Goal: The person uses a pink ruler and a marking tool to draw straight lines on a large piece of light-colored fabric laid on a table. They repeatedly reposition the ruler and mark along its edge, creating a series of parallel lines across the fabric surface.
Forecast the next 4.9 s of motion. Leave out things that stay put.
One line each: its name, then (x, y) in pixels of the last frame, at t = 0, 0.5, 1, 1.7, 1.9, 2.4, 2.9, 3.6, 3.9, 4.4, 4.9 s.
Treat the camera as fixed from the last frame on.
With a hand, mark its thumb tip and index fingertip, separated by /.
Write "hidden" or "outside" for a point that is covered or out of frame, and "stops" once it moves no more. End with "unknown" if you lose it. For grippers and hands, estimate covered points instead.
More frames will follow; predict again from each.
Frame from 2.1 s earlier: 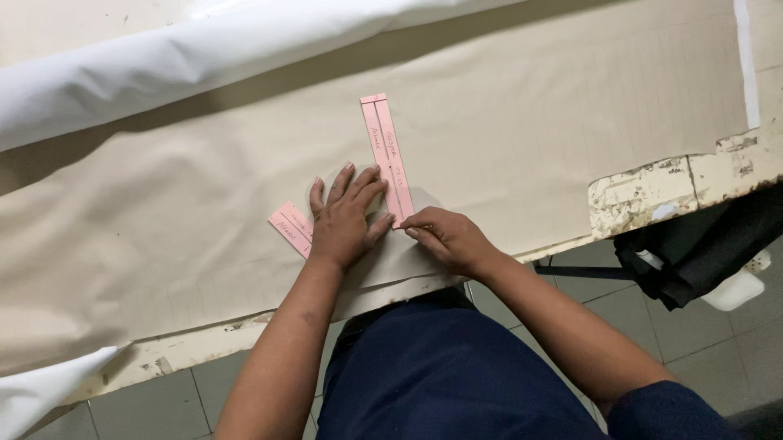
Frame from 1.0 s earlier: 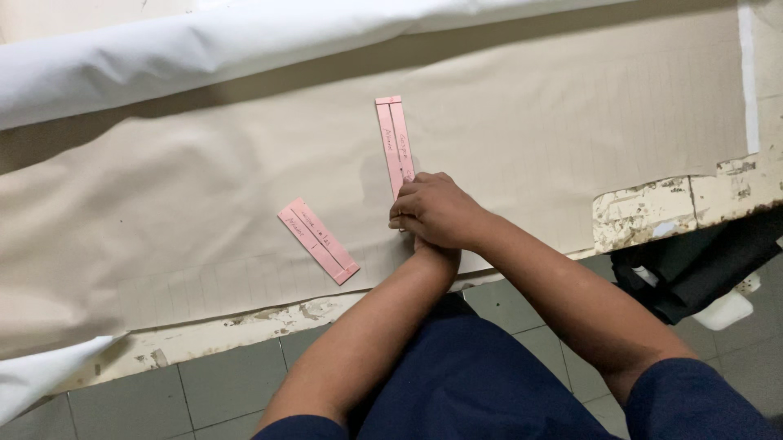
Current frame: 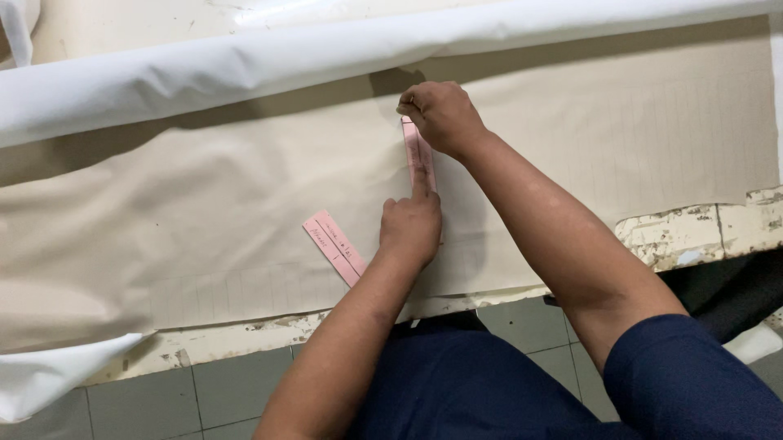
long pink ruler template: (422, 178) (426, 179) (427, 180) (428, 178) (428, 177) (420, 176) (399, 175) (392, 178) (409, 207) (473, 174) (396, 175)
thin marking tool: (406, 106) (429, 102) (429, 123) (441, 172) (439, 175) (438, 235) (440, 208) (431, 222) (438, 223) (493, 198) (430, 199)
left hand: (424, 226)/(426, 211) (428, 230)/(427, 187) (431, 237)/(419, 189) (435, 236)/(419, 192) (428, 238)/(418, 191) (417, 236)/(410, 189) (402, 234)/(391, 186) (401, 211)/(393, 188) (395, 200)/(404, 176) (358, 236)/(346, 201) (389, 230)/(386, 184)
right hand: (402, 106)/(405, 108) (424, 102)/(428, 103) (425, 127)/(426, 126) (436, 176)/(439, 173) (435, 176)/(437, 174) (436, 240)/(440, 238) (430, 219)/(423, 209) (416, 231)/(413, 218) (428, 224)/(422, 229) (472, 204)/(478, 195) (427, 207)/(415, 195)

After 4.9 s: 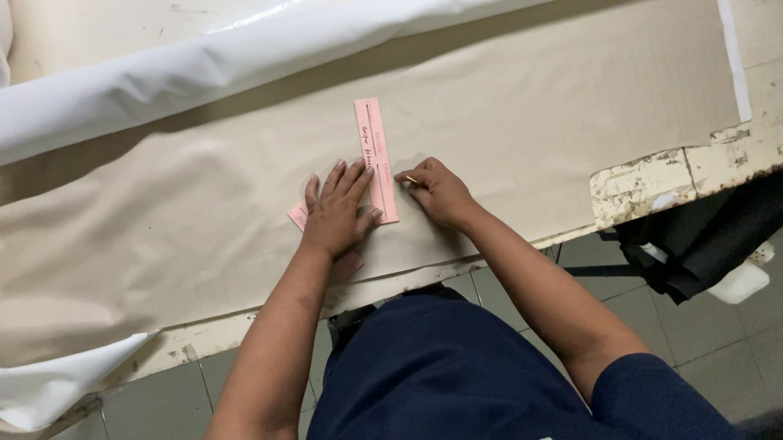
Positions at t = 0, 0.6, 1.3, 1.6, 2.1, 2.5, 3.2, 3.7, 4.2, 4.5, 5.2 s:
thin marking tool: (412, 181) (409, 189) (411, 197) (423, 206) (402, 226) (425, 215) (382, 216) (359, 114) (365, 96) (387, 91) (392, 160)
left hand: (376, 215)/(369, 170) (382, 221)/(369, 174) (383, 223)/(371, 177) (384, 222)/(370, 176) (384, 221)/(372, 176) (384, 221)/(372, 176) (433, 226)/(429, 210) (406, 194)/(388, 175) (389, 200)/(389, 171) (392, 217)/(381, 174) (392, 219)/(375, 172)
right hand: (411, 189)/(398, 178) (410, 201)/(394, 182) (409, 209)/(396, 186) (419, 194)/(412, 194) (400, 231)/(396, 225) (417, 217)/(416, 212) (381, 224)/(383, 222) (357, 114)/(360, 117) (361, 97)/(364, 98) (379, 94)/(383, 94) (386, 161)/(390, 160)

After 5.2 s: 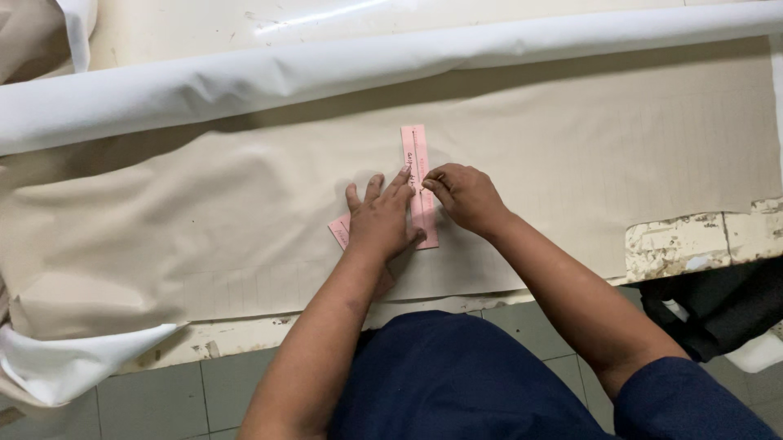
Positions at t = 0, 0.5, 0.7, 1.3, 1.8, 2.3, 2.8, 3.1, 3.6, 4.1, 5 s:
long pink ruler template: (420, 186) (417, 186) (418, 184) (389, 184) stops
thin marking tool: (431, 182) (432, 237) (454, 202) (437, 215) (423, 232) (422, 235) (423, 235) (426, 233) (425, 238) (406, 252) (418, 205)
left hand: (422, 239)/(411, 191) (415, 247)/(410, 190) (411, 247)/(408, 184) (383, 248)/(380, 185) (385, 253)/(382, 187) (384, 253)/(381, 188) (385, 253)/(386, 188) (385, 253)/(385, 188) (386, 245)/(386, 187) (387, 239)/(386, 186) (418, 210)/(396, 191)
right hand: (425, 183)/(428, 181) (429, 239)/(435, 238) (450, 207)/(440, 212) (436, 222)/(424, 215) (425, 239)/(410, 227) (414, 253)/(410, 220) (413, 253)/(410, 220) (422, 248)/(414, 220) (422, 244)/(417, 240) (408, 259)/(401, 251) (410, 210)/(409, 204)

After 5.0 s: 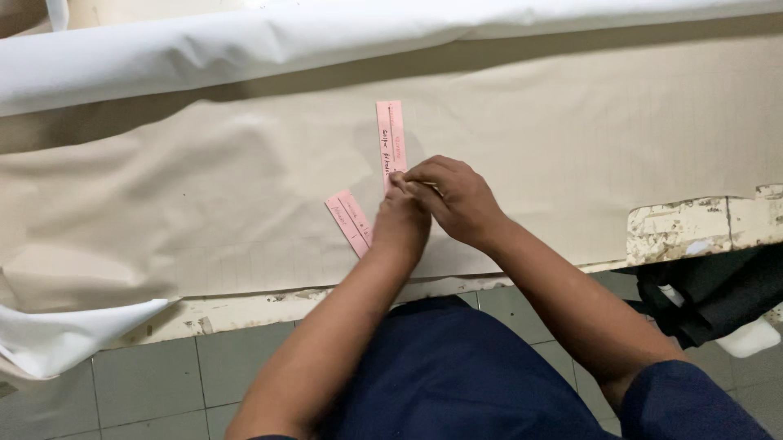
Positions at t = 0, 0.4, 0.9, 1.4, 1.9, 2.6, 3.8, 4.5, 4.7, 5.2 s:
long pink ruler template: (394, 165) (398, 165) (400, 164) (399, 167) (397, 167) (399, 165) (388, 165) (373, 163) (374, 162) (365, 164)
short pink ruler template: (356, 229) (356, 229) (356, 229) (356, 229) (356, 229) (356, 229) (352, 245) (291, 217) stops
thin marking tool: (418, 183) (390, 213) (384, 97) (406, 91) (398, 110) (408, 157) (422, 212) (403, 201) (407, 205) hidden
left hand: (417, 191)/(395, 171) (441, 220)/(432, 193) (415, 211)/(407, 197) (407, 207)/(404, 198) (392, 207)/(387, 187) (395, 206)/(386, 188) (356, 234)/(360, 210) (364, 217)/(362, 175) (365, 217)/(364, 175) (357, 219)/(358, 177)
right hand: (411, 189)/(409, 183) (385, 223)/(388, 219) (380, 98)/(384, 102) (400, 93)/(402, 92) (396, 111)/(398, 112) (401, 156)/(406, 156) (416, 236)/(422, 198) (407, 214)/(392, 187) (412, 214)/(390, 189) (409, 221)/(380, 193)

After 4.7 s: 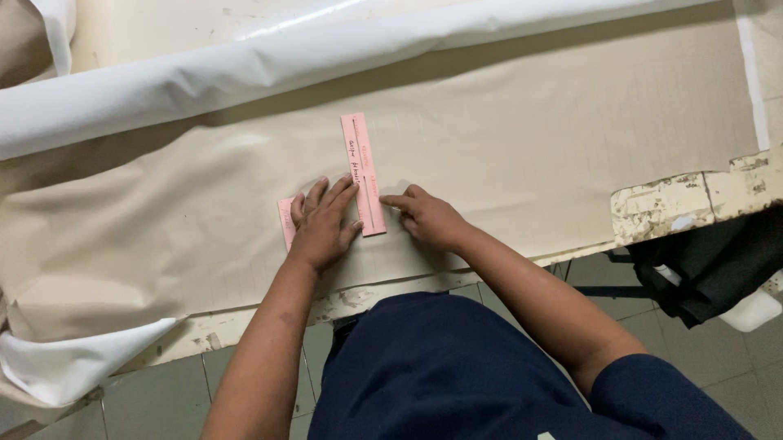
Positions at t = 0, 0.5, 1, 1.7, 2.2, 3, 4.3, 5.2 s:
thin marking tool: (399, 211) hidden hidden hidden hidden hidden (353, 198) (370, 97)
left hand: (360, 227)/(355, 187) (352, 230)/(349, 190) (355, 230)/(354, 191) (358, 228)/(354, 191) (358, 228)/(356, 191) (360, 227)/(358, 189) (412, 222)/(406, 203) (370, 222)/(362, 180)
right hand: (404, 220)/(382, 198) (402, 227)/(372, 202) (403, 227)/(377, 202) (391, 234)/(377, 200) (389, 234)/(377, 201) (391, 233)/(377, 203) (362, 209)/(361, 204) (363, 100)/(368, 98)

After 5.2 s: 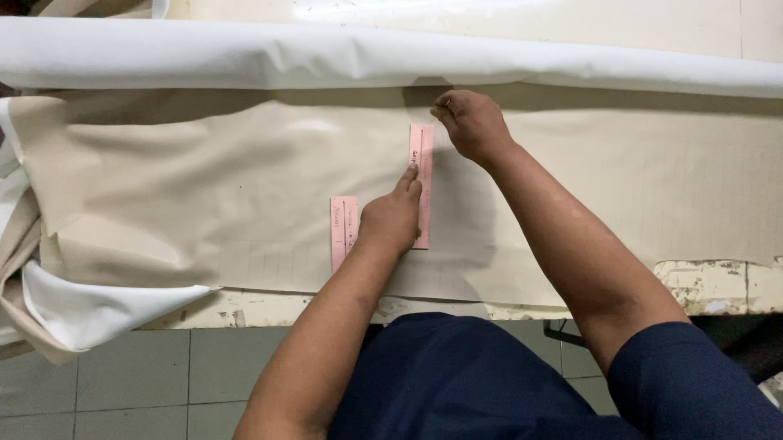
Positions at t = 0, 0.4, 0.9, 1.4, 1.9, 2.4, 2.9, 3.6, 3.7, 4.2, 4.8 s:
long pink ruler template: (420, 186) (419, 186) (418, 184) (419, 182) (418, 183) (413, 183) (393, 182) stops
short pink ruler template: (344, 238) (344, 238) (344, 238) (344, 238) (344, 238) (316, 252) (296, 233) stops
thin marking tool: (442, 109) (424, 147) (430, 187) (426, 233) (443, 247) hidden hidden hidden hidden hidden hidden
left hand: (410, 231)/(412, 187) (403, 239)/(406, 193) (405, 236)/(407, 186) (404, 233)/(407, 182) (403, 234)/(408, 183) (358, 243)/(354, 216) (377, 238)/(383, 191) (378, 241)/(384, 196) stops
right hand: (434, 110)/(439, 109) (423, 150)/(422, 151) (427, 189)/(427, 185) (424, 238)/(425, 234) (440, 250)/(441, 245) (420, 241)/(423, 212) (420, 237)/(405, 211) (408, 248)/(404, 211) (409, 249)/(404, 212) (410, 247)/(404, 213) (417, 241)/(407, 215)

